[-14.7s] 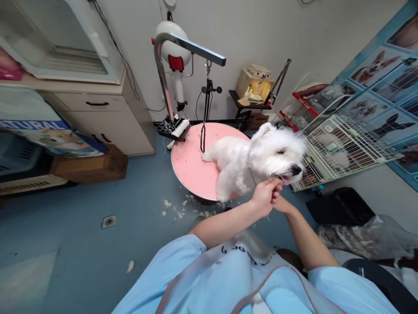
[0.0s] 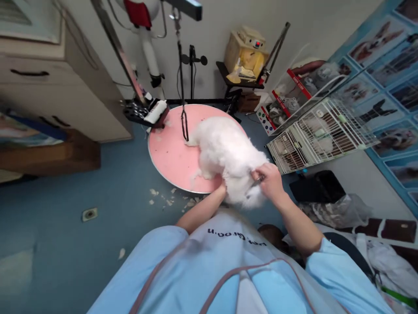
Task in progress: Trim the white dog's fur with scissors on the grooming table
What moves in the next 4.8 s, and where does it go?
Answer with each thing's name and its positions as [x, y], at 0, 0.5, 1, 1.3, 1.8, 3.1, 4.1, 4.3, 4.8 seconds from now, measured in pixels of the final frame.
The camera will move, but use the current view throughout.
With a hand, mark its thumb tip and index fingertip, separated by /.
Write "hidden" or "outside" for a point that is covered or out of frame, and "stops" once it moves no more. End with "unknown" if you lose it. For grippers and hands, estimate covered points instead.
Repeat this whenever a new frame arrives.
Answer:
metal grooming scissors: [259, 180] [264, 162] [253, 167] [248, 170] [246, 180] [243, 182] [250, 172] stops
fluffy white dog: [230, 157] [221, 157] [216, 155] [214, 156] [215, 159] [205, 161] [212, 167] [213, 165] [215, 163]

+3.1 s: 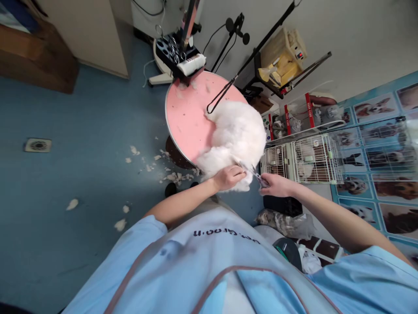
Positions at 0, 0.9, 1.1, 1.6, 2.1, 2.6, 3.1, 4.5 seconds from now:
metal grooming scissors: [257, 175] [271, 168] [273, 169] [270, 167] [261, 169] [264, 163] [263, 163] [240, 224]
fluffy white dog: [235, 141] [245, 150] [245, 148] [245, 147] [244, 147] [244, 146] [245, 146] [247, 156]
left hand: [243, 175]/[246, 177] [266, 191]/[268, 192] [266, 192]/[268, 192] [266, 195]/[268, 195] [273, 194]/[275, 196] [274, 193]/[276, 195] [274, 193]/[277, 195] [228, 222]/[221, 231]
right hand: [264, 190]/[266, 186] [290, 178]/[287, 173] [288, 184]/[284, 178] [286, 176]/[282, 175] [279, 170]/[277, 171] [283, 170]/[280, 170] [282, 169]/[280, 170] [250, 237]/[248, 226]

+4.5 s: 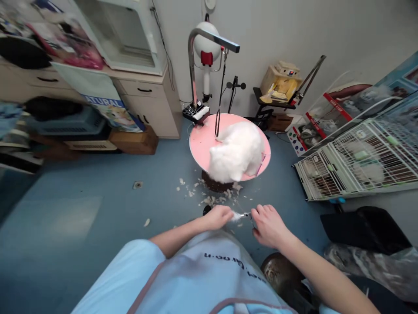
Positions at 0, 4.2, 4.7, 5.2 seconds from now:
metal grooming scissors: [245, 215] [239, 156] [248, 157] [260, 172]
fluffy white dog: [238, 152] hidden hidden [247, 128]
right hand: [256, 228]/[255, 218] [244, 151]/[243, 154] [250, 151]/[246, 150] [253, 172]/[250, 176]

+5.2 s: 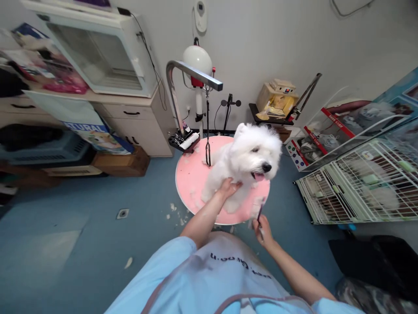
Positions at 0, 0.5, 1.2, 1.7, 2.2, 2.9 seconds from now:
metal grooming scissors: [259, 216] [255, 200] [245, 194] [229, 189] [236, 175] [241, 171]
fluffy white dog: [242, 164] [237, 168] [225, 168] [225, 161] [229, 163] [230, 160]
left hand: [235, 177]/[237, 175] [236, 186]/[235, 191] [237, 183]/[238, 190] [238, 182]/[239, 190] [243, 180]/[243, 189] [249, 179]/[248, 188]
right hand: [251, 217]/[248, 220] [248, 206]/[252, 210] [249, 209]/[251, 204] [250, 206]/[251, 202] [255, 199]/[255, 197] [254, 195]/[253, 196]

